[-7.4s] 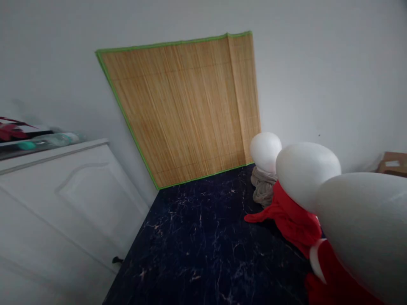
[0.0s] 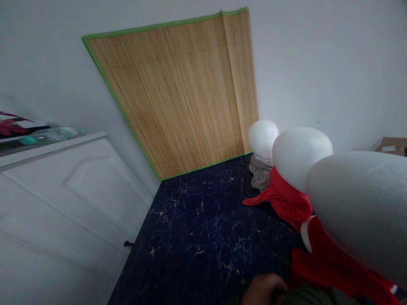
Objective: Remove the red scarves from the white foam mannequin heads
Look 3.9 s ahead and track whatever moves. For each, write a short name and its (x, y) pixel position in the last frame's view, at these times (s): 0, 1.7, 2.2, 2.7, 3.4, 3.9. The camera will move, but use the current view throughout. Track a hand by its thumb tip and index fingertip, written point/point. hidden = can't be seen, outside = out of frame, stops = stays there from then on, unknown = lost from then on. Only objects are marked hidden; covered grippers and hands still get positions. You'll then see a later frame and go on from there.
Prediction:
white foam mannequin head: (359, 216) (324, 224) (222, 187) stops
dark red scarf: (331, 267) (295, 277) (238, 247) (233, 240) (226, 237) (230, 235)
left hand: (284, 304)/(290, 295) (287, 269)/(285, 246) (225, 227)/(216, 210) (219, 224)/(219, 224) (198, 217)/(197, 214) (213, 218)/(212, 222)

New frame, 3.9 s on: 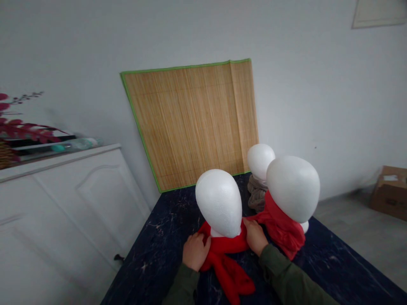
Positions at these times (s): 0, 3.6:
right hand: (251, 231)/(239, 218) (233, 234)/(230, 231)

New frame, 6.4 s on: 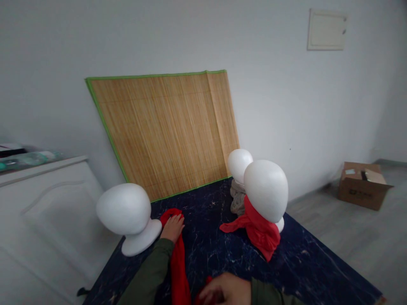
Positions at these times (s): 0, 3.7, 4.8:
dark red scarf: (179, 258) (174, 268) (174, 268)
white foam mannequin head: (266, 191) hidden (93, 257)
lighter red scarf: (258, 230) (200, 248) (195, 232)

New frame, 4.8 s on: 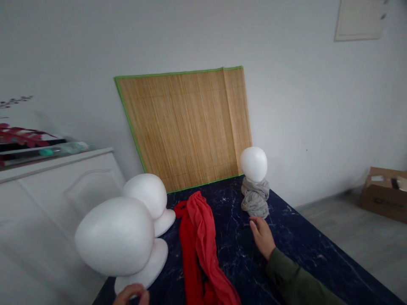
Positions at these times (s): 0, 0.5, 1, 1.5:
grey scarf: (255, 198) (255, 198) (248, 194) (248, 199)
right hand: (252, 221)/(250, 219) (264, 197)/(270, 190) (245, 209)/(244, 210) (256, 191)/(266, 190)

